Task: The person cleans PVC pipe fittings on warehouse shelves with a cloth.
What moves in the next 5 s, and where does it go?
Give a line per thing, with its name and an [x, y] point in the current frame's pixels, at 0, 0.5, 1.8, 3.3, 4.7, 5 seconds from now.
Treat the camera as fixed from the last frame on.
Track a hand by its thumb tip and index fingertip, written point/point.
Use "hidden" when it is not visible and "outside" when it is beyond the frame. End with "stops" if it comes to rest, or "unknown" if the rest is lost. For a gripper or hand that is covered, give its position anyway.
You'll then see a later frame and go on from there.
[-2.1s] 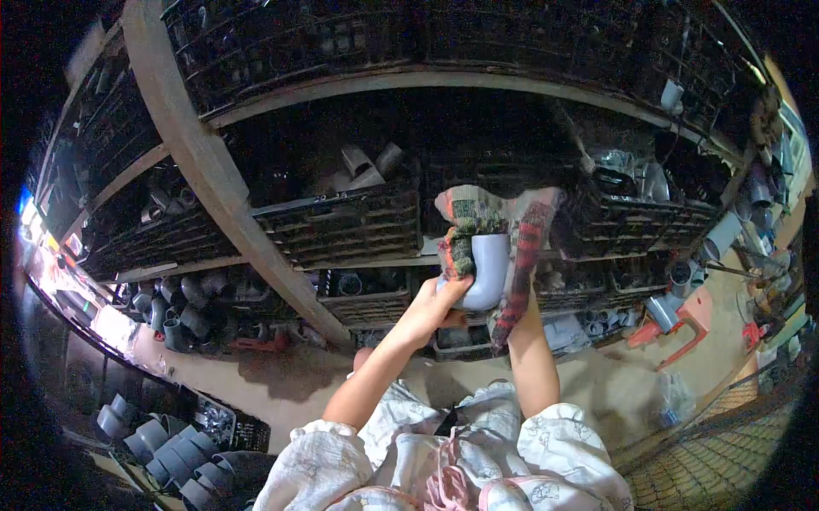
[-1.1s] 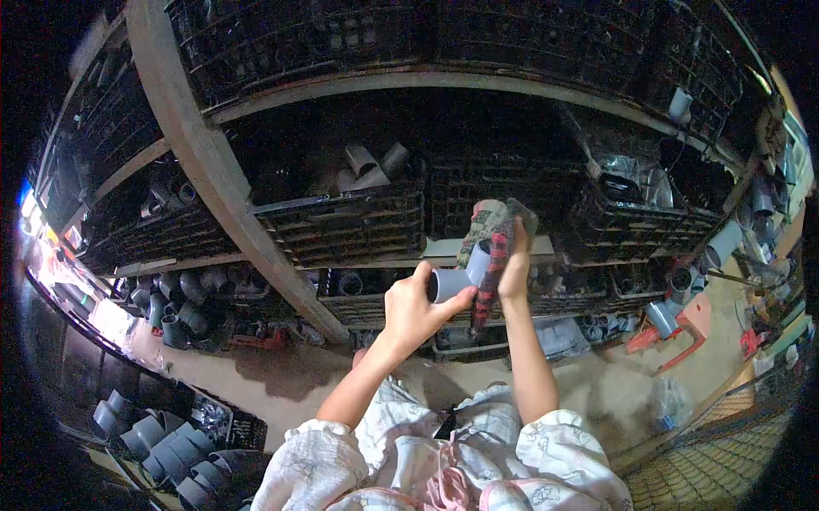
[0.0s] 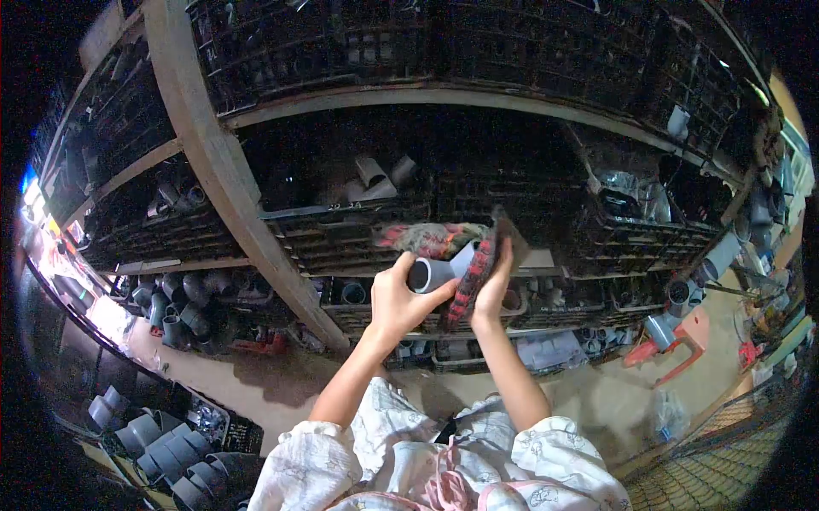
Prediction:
gray PVC elbow fitting: [443, 272] [456, 290] [444, 276] [460, 296] [455, 306] [446, 298]
red and gray-green cloth: [471, 253] [490, 272] [485, 307] [528, 287] [466, 284] [473, 324]
left hand: [446, 285]/[427, 268] [447, 261]/[449, 269] [459, 285]/[431, 266] [455, 289]/[438, 261] [462, 307]/[459, 287] [439, 291]/[437, 280]
right hand: [512, 241]/[480, 230] [527, 256]/[492, 235] [516, 283]/[483, 267] [551, 268]/[526, 247] [481, 292]/[464, 283] [477, 322]/[466, 305]

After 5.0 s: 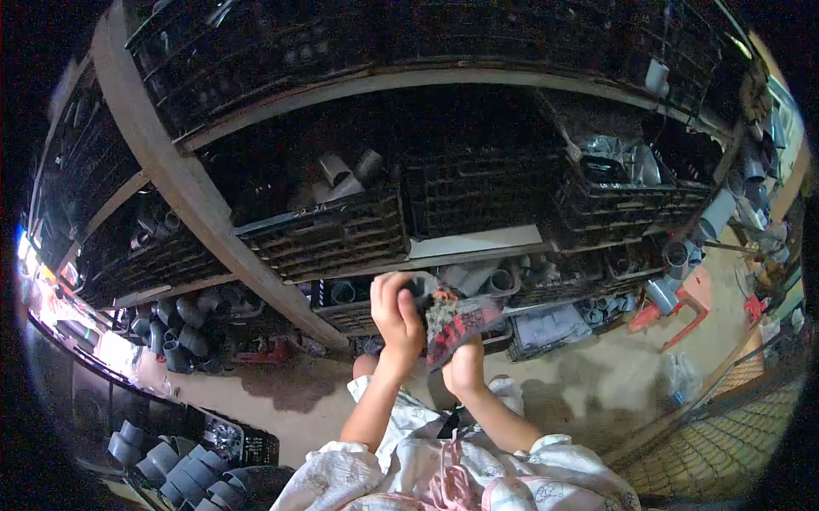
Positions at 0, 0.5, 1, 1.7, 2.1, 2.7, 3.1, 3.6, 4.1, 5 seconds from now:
gray PVC elbow fitting: [420, 294] [418, 293] [439, 324] [412, 289] [411, 290] [409, 297] [404, 304] [408, 308] [414, 310] [465, 317]
red and gray-green cloth: [454, 317] [447, 311] [428, 372] [433, 324] [459, 302] [462, 309] hidden hidden hidden [446, 296]
left hand: [411, 289]/[408, 276] [395, 277]/[404, 281] [447, 315]/[447, 312] [399, 286]/[394, 277] [407, 294]/[400, 271] [393, 280]/[396, 273] [381, 279]/[398, 274] [384, 283]/[405, 274] [395, 287]/[414, 280] [440, 320]/[462, 330]
right hand: [458, 314]/[445, 298] [425, 342]/[432, 326] [437, 342]/[426, 327] [414, 333]/[411, 325] [465, 272]/[455, 278] [466, 320]/[450, 305] unknown

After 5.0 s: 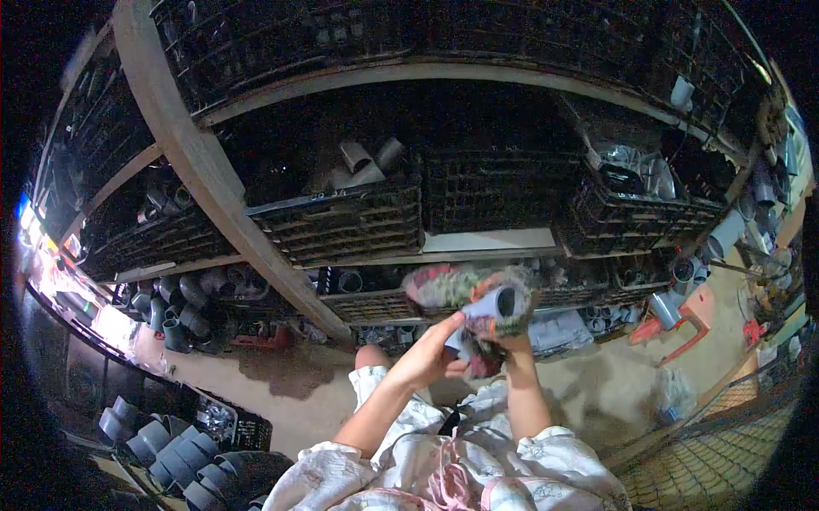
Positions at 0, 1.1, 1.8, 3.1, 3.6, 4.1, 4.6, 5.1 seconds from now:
gray PVC elbow fitting: [481, 314] [477, 329] [435, 321] [442, 289] [459, 283] [463, 300] [458, 303] [440, 287]
red and gray-green cloth: [463, 291] [459, 306] [470, 304] [474, 290] [497, 284] [513, 271] [496, 269] [482, 308]
left hand: [457, 315]/[476, 327] [447, 323]/[458, 345] [452, 341]/[429, 300] [462, 296]/[428, 267] [472, 292]/[445, 255] [460, 288]/[455, 270] [444, 267]/[459, 262] [417, 256]/[450, 259]
right hand: [471, 333]/[479, 290] [482, 321]/[465, 308] [479, 276]/[472, 272] [486, 304]/[459, 284] [516, 283]/[475, 257] [482, 291]/[475, 264] [465, 294]/[473, 257] [441, 327]/[451, 289]

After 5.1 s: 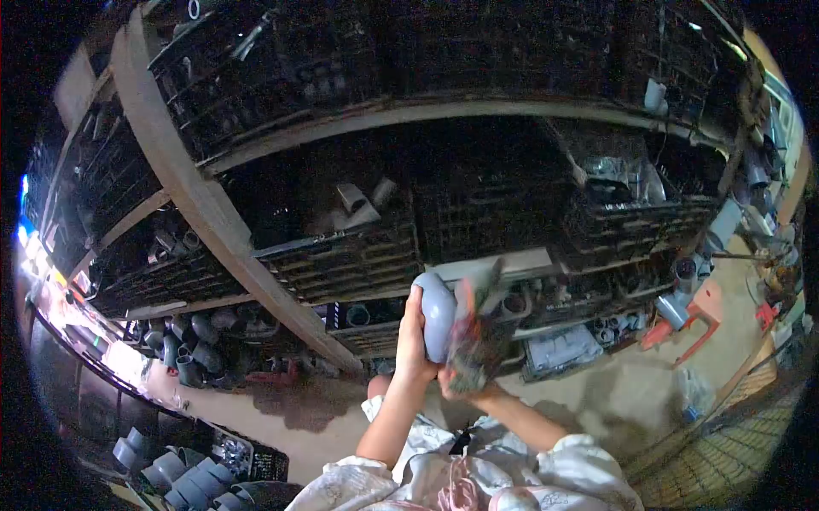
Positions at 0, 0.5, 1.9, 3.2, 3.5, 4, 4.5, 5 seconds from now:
gray PVC elbow fitting: [435, 316] [343, 266] [334, 228] hidden [334, 218] [340, 218] stops
red and gray-green cloth: [476, 332] [531, 237] [511, 164] stops
dusty gray PVC elbow fitting: [367, 199] [367, 199] [355, 199] [354, 189] hidden hidden hidden hidden
left hand: [411, 289]/[442, 289] [336, 252]/[327, 236] [361, 220]/[363, 198] [359, 197]/[349, 171] [345, 214]/[331, 211] [333, 193]/[327, 199] [319, 187]/[312, 188] [400, 331]/[398, 328]
right hand: [439, 352]/[446, 316] [540, 235]/[545, 215] [482, 170]/[492, 174] [482, 163]/[491, 170] [482, 164]/[495, 173] [483, 166]/[495, 175] stops

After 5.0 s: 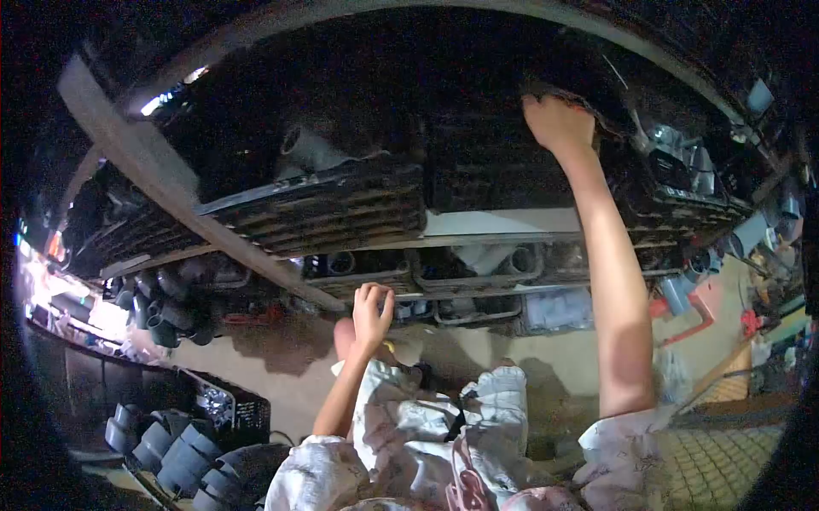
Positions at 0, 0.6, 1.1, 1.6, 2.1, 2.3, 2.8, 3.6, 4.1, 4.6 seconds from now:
red and gray-green cloth: [563, 98] [565, 94] [562, 93] [561, 94] [580, 114] [590, 129] [592, 145] [574, 125] [574, 131] [587, 134]
left hand: [389, 296]/[387, 291] [482, 262]/[461, 262] [473, 268]/[461, 266] [469, 288]/[468, 281] [316, 347]/[318, 340] [294, 371]/[295, 362] [312, 379]/[317, 375] [377, 144]/[377, 134] [380, 145]/[373, 141] [387, 143]/[379, 136]
right hand: [536, 100]/[538, 105] [534, 102]/[531, 98] [534, 100]/[530, 98] [523, 89]/[536, 100] [532, 93]/[537, 108] [539, 103]/[543, 118] [543, 123]/[551, 147] [546, 121]/[545, 120] [539, 127]/[541, 115] [555, 123]/[559, 111]

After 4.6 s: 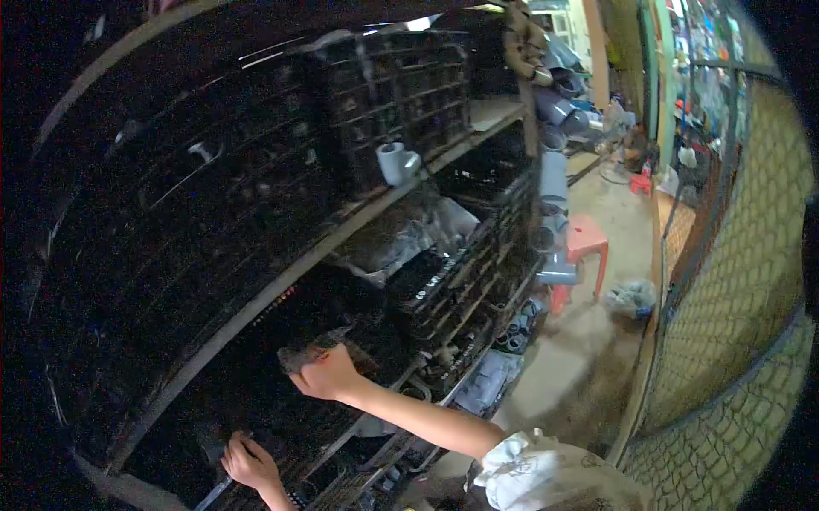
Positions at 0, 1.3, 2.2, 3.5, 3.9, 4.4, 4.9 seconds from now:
left hand: [241, 438]/[236, 434] [239, 433]/[229, 426] [246, 440]/[241, 437] [112, 469]/[111, 468] unknown
right hand: [294, 367]/[292, 356] [299, 373]/[299, 355] [291, 376]/[302, 368] [294, 376]/[294, 366] [295, 378]/[299, 370] stops

